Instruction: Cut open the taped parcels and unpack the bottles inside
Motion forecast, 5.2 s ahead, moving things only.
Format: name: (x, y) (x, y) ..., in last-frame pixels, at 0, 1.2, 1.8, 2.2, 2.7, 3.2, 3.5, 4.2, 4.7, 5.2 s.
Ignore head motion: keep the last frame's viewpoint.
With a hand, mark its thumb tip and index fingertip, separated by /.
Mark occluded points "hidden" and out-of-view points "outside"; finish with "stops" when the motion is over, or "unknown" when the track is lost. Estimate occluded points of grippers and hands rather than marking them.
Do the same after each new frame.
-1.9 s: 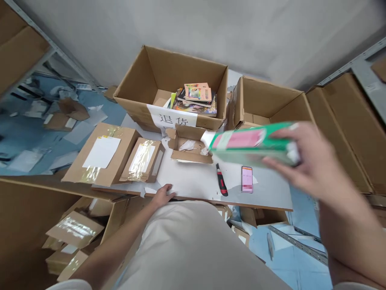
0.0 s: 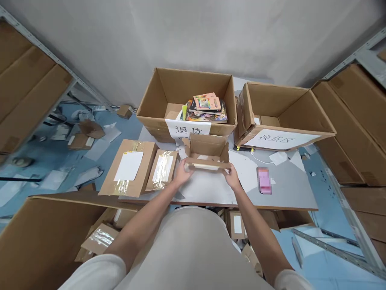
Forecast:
opened cardboard box with white labels: (206, 155) (209, 163) (264, 208) (279, 283) (244, 242) stops
small taped cardboard parcel: (163, 170) (163, 170) (163, 170) (163, 170) (163, 170) (165, 170) (164, 170) (208, 173) (210, 177) (207, 175)
left hand: (194, 170)/(188, 157) (195, 180)/(191, 172) (239, 212)/(243, 192) (233, 244)/(243, 227) (232, 202)/(232, 191) (169, 185)/(151, 183) (161, 184)/(161, 185) (196, 172)/(194, 166) (196, 173)/(195, 172) (188, 173)/(190, 171)
right hand: (223, 170)/(223, 160) (218, 180)/(227, 176) (280, 255)/(284, 239) outside (268, 258)/(272, 250) (199, 172)/(198, 156) (174, 160)/(175, 149) (224, 194)/(228, 184) (231, 181)/(228, 179) (227, 183)/(225, 178)

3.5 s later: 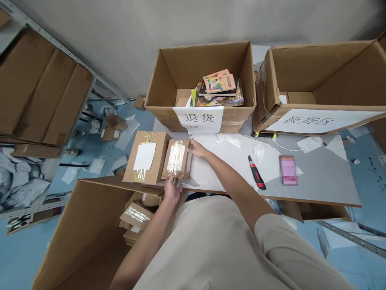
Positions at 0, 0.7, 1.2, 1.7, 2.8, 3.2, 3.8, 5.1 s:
small taped cardboard parcel: (177, 160) (222, 163) (224, 166) (221, 164) (219, 163) (220, 162) (218, 168) (221, 164)
left hand: (174, 173)/(175, 174) (208, 162)/(206, 155) (208, 163)/(208, 161) (201, 162)/(203, 160) (197, 163)/(200, 163) (202, 172)/(203, 169) (197, 174)/(200, 169) (207, 170)/(203, 163)
right hand: (185, 150)/(187, 139) (239, 184)/(244, 174) (247, 172)/(244, 169) (243, 173)/(240, 167) (244, 167)/(240, 164) (237, 176)/(236, 169) (240, 178)/(238, 169) (240, 165)/(237, 168)

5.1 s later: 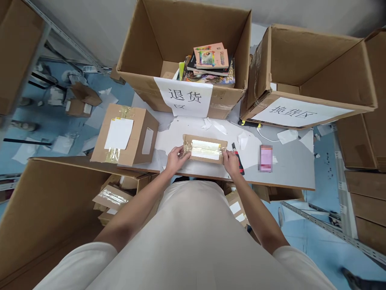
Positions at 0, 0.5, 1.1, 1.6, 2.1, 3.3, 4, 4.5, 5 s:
red and black utility knife: (238, 160) (236, 156) (205, 144) (204, 144) (209, 145) (204, 145) (216, 148) (240, 157) (244, 164)
left hand: (190, 154)/(186, 147) (190, 151)/(181, 140) (196, 161)/(201, 153) (195, 160)/(201, 151) (196, 160)/(202, 152) stops
right hand: (224, 151)/(221, 154) (231, 162)/(241, 156) (214, 149)/(201, 142) (214, 148)/(199, 143) (220, 149)/(206, 144) (213, 149)/(200, 144) (223, 152)/(211, 146) (259, 163)/(238, 154) (266, 173)/(244, 162)

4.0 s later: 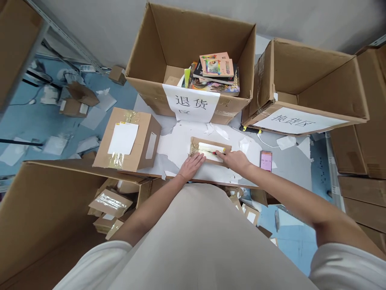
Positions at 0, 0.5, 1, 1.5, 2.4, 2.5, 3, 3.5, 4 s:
small taped cardboard parcel: (210, 151) (211, 153) (211, 156) (208, 148) (208, 150) (207, 151) (208, 150) (205, 143) (201, 152)
red and black utility knife: (221, 155) (243, 164) (247, 171) (238, 155) (232, 161) (231, 161) (232, 169) (232, 165) (222, 162)
left hand: (196, 164)/(206, 158) (198, 163)/(206, 158) (197, 165)/(206, 160) (204, 161)/(202, 139) (204, 159)/(199, 137) (204, 159)/(199, 137) (205, 159)/(200, 136) (204, 157)/(188, 139) (191, 154)/(187, 144)
right hand: (228, 158)/(216, 152) (262, 170)/(241, 160) (268, 179)/(247, 168) (243, 165)/(241, 152) (238, 176)/(233, 157) (238, 177)/(232, 158) (238, 185)/(232, 168) (233, 174)/(239, 163) (223, 166)/(222, 162)

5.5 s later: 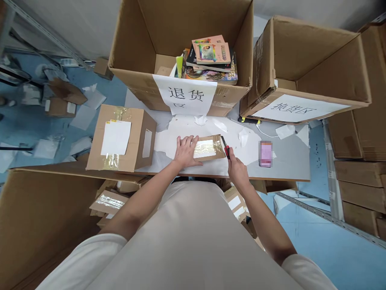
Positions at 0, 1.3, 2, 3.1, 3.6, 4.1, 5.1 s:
red and black utility knife: (227, 151) (224, 155) (232, 169) (228, 148) (232, 154) (235, 143) (206, 149)
left hand: (202, 164)/(198, 137) (202, 162)/(198, 137) (203, 161)/(198, 135) (182, 149)/(183, 145) (183, 156)/(183, 153) (196, 159)/(194, 149) (194, 161)/(202, 154)
right hand: (230, 161)/(231, 148) (230, 169)/(227, 152) (236, 180)/(237, 165) (230, 150)/(227, 148) (233, 157)/(230, 155) (234, 149)/(231, 144) (217, 152)/(208, 146)

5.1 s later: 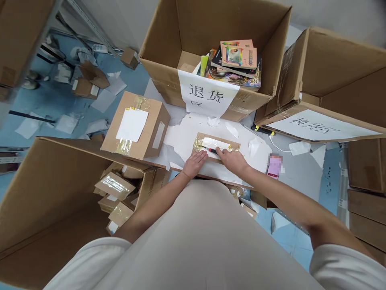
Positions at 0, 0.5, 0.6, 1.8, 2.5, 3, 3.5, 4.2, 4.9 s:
red and black utility knife: (216, 151) (248, 161) (250, 163) (248, 168) (245, 176) (255, 182) (228, 154) (240, 158) (237, 164)
left hand: (202, 160)/(210, 156) (202, 159)/(210, 155) (202, 160)/(210, 155) (213, 160)/(216, 135) (214, 160)/(217, 135) (215, 156)/(206, 132) (200, 160)/(199, 149) (196, 134)/(194, 133) (205, 158)/(210, 131)
right hand: (226, 156)/(218, 148) (266, 170)/(251, 160) (270, 172)/(255, 162) (250, 174)/(248, 164) (246, 180)/(244, 169) (254, 185)/(250, 176) (229, 156)/(227, 155) (238, 157)/(233, 156) (238, 167)/(235, 166)

